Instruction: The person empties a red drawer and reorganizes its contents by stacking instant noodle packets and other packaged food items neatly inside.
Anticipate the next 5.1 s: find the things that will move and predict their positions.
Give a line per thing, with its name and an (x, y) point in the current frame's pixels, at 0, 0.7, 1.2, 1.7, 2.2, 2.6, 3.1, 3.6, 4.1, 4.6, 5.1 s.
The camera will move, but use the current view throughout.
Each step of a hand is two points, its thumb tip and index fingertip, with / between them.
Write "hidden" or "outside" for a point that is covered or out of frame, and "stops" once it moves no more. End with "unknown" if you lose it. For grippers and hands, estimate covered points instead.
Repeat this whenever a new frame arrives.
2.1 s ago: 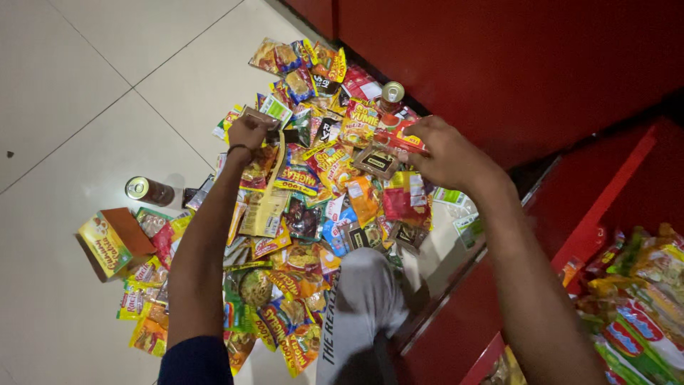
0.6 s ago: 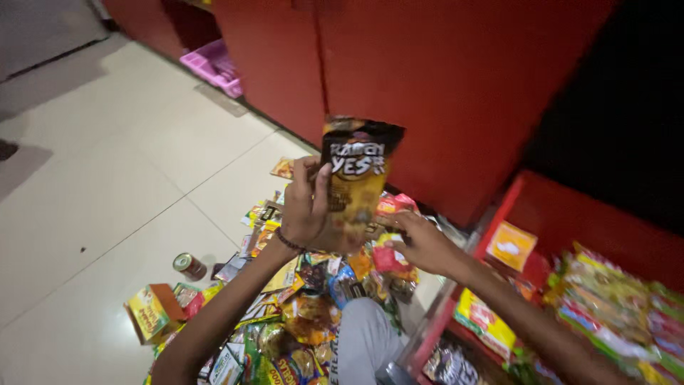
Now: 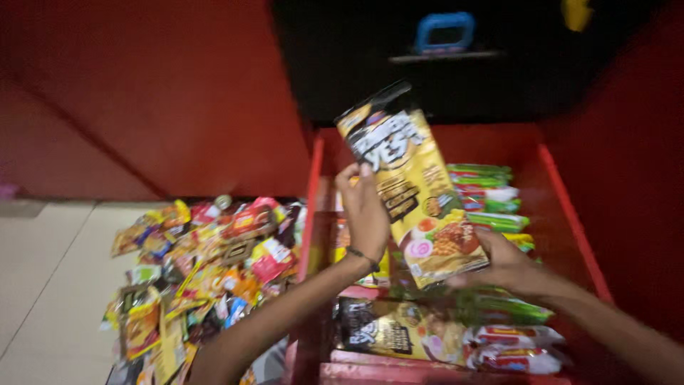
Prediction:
gold and black Ramen Yes packet: (411, 187) (429, 251) (462, 237) (451, 227) (440, 217) (430, 215) (427, 211) (445, 224) (459, 215) (456, 229) (441, 215)
left hand: (366, 172)/(364, 171) (446, 225)/(421, 224) (454, 234)/(449, 221) (453, 234)/(451, 213) (446, 212)/(436, 203) (441, 207)/(432, 202) (448, 219)/(438, 201) (456, 229)/(451, 210) (453, 243)/(442, 237) (429, 232)/(434, 214) (453, 243)/(463, 212)
right hand: (456, 264)/(444, 248) (488, 226)/(484, 216) (485, 237)/(480, 227) (473, 244)/(471, 227) (469, 245)/(464, 230) (466, 246)/(465, 235) (468, 245)/(464, 232) (466, 250)/(466, 238) (481, 238)/(477, 226) (493, 237)/(483, 222) (486, 243)/(484, 236)

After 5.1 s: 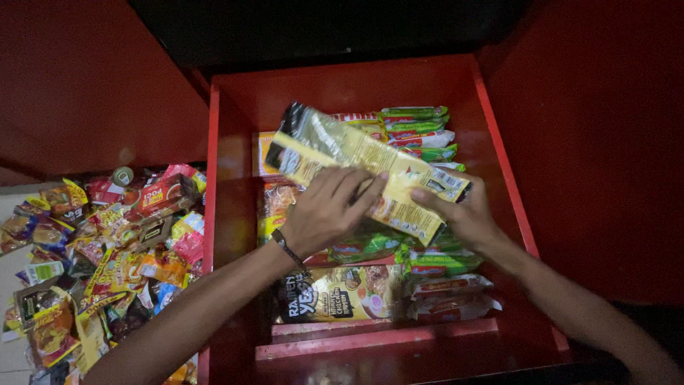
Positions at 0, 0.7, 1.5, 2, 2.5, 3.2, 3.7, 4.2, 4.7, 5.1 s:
gold and black Ramen Yes packet: (366, 173) (347, 174) (355, 226) (341, 301) (341, 300) (339, 312) stops
left hand: (379, 209)/(386, 172) (354, 186)/(354, 183) (342, 216)/(338, 198) (310, 292)/(319, 278) (332, 288)/(331, 279) (326, 296)/(326, 294) (338, 285)/(340, 283) (292, 182)/(289, 180) (332, 158)/(320, 142) (339, 168)/(329, 151)
right hand: (419, 196)/(417, 187) (441, 168)/(433, 147) (406, 221)/(402, 204) (388, 279)/(379, 272) (392, 265)/(384, 262) (393, 265)/(381, 260) (397, 262)/(385, 257) (399, 245)/(391, 235) (401, 246)/(397, 225) (378, 289)/(385, 292)

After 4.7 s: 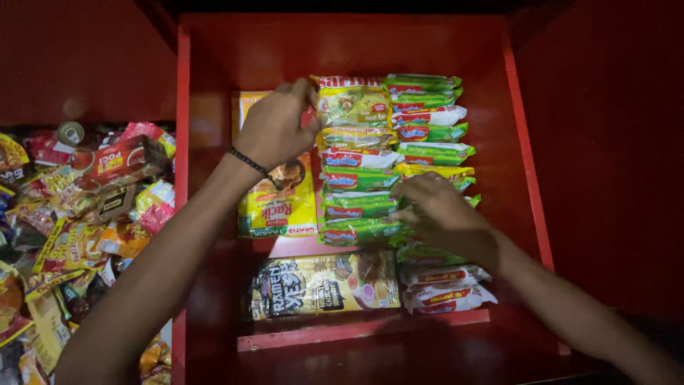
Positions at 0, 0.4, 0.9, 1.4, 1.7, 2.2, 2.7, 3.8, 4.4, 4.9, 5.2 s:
gold and black Ramen Yes packet: hidden hidden hidden hidden hidden hidden hidden (24, 338) (232, 230) (390, 135) (361, 135)
left hand: (320, 118)/(307, 97) (328, 130)/(316, 109) (315, 172)/(305, 160) (329, 227)/(306, 227) (323, 228)/(314, 217) (205, 200)/(193, 165) (80, 289)/(66, 278) (17, 338)/outside (180, 286)/(168, 275) (376, 75)/(372, 61) (362, 111)/(359, 77)
right hand: (392, 222)/(390, 199) (364, 264)/(371, 268) (358, 263)/(363, 249) (372, 230)/(376, 238) (381, 190)/(378, 176) (376, 205)/(364, 179) outside (109, 251)/(80, 236) (224, 148)/(224, 163) (406, 123)/(410, 95) (400, 148)/(399, 120)

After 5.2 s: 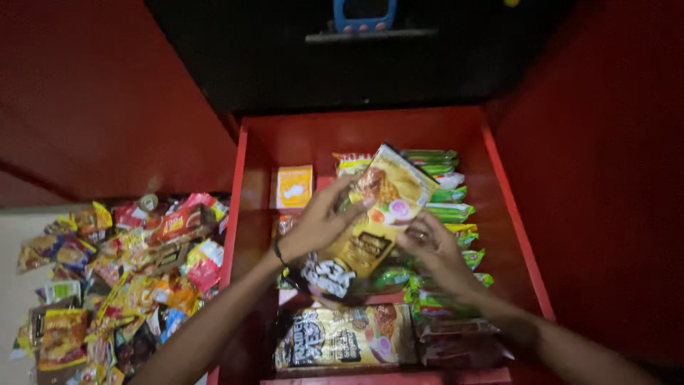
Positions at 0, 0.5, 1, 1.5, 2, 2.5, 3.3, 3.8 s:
gold and black Ramen Yes packet: (369, 222) (371, 237) (358, 256) (344, 332) (342, 347) (341, 348) (343, 343) (342, 338)
left hand: (368, 205)/(366, 179) (380, 228)/(384, 188) (364, 271)/(371, 235) (311, 312)/(338, 297) (316, 341)/(322, 333) (329, 330)/(335, 315) (332, 324)/(338, 315) (326, 311)/(330, 302)
right hand: (401, 233)/(401, 209) (415, 228)/(424, 203) (407, 257)/(415, 211) (387, 311)/(379, 299) (393, 342)/(386, 330) (401, 343)/(395, 334) (387, 322)/(393, 317) (382, 325)/(388, 320)

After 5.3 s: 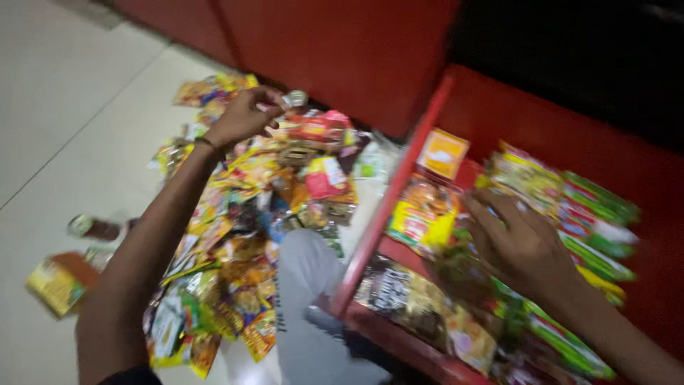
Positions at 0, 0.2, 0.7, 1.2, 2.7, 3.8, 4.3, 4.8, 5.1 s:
red and yellow seasoning packet: hidden hidden (126, 235) (126, 235) (126, 235) (156, 253) (193, 225) (220, 229) (235, 225)
orange sachet with white picture: hidden hidden hidden (173, 231) (173, 231) (173, 231) (173, 231) (173, 231) (194, 234)
left hand: (283, 109)/(281, 109) (218, 131)/(219, 133) (237, 170)/(237, 177) (261, 164)/(248, 161) (285, 188)/(286, 184) (164, 263)/(159, 240) (188, 236)/(176, 225) (187, 231)/(171, 226) (211, 222)/(204, 216)
right hand: (468, 229)/(466, 197) (314, 148)/(305, 115) (308, 155)/(306, 137) (303, 166)/(302, 147) (299, 152)/(306, 131) (251, 214)/(247, 201) (263, 207)/(255, 190) (268, 206)/(265, 189) (266, 209)/(263, 193)

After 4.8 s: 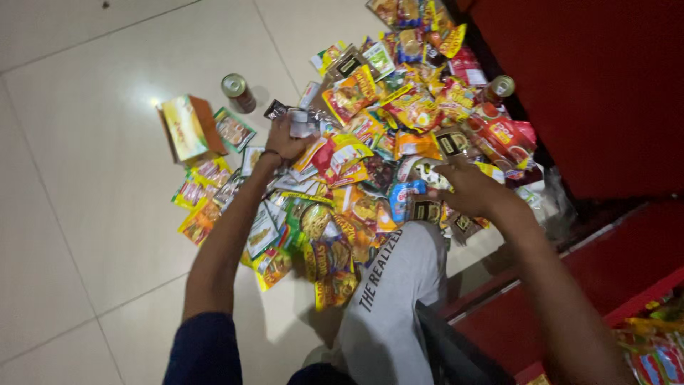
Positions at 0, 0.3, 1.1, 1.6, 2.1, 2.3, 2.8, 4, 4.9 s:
gold and black Ramen Yes packet: (435, 56) (435, 56) (435, 56) (435, 56) (435, 56) (435, 56) (431, 52) (542, 267) outside
red and yellow seasoning packet: (342, 158) (361, 166) (411, 162) (411, 162) (411, 162) hidden hidden hidden hidden
orange sachet with white picture: (307, 163) (330, 164) (395, 197) (395, 197) (395, 197) (395, 197) (395, 197) (395, 197) hidden
orange and yellow snack packet: (351, 94) (351, 94) (351, 89) (355, 88) (393, 92) (382, 94) (382, 94) hidden hidden
brown coffee sachet: hidden hidden hidden hidden (367, 122) (419, 154) stops
left hand: (313, 142)/(298, 124) (346, 154)/(337, 136) (336, 108)/(325, 99) (328, 101)/(313, 99) (386, 140)/(387, 134) (404, 195)/(411, 169) (434, 65)/(436, 44) (584, 122)/(566, 204) outside
right hand: (431, 197)/(434, 169) (427, 198)/(429, 172) (433, 191)/(433, 163) (436, 191)/(441, 161) (463, 173)/(467, 144) (470, 178)/(476, 148) (479, 197)/(478, 184) (634, 287)/(615, 242) outside

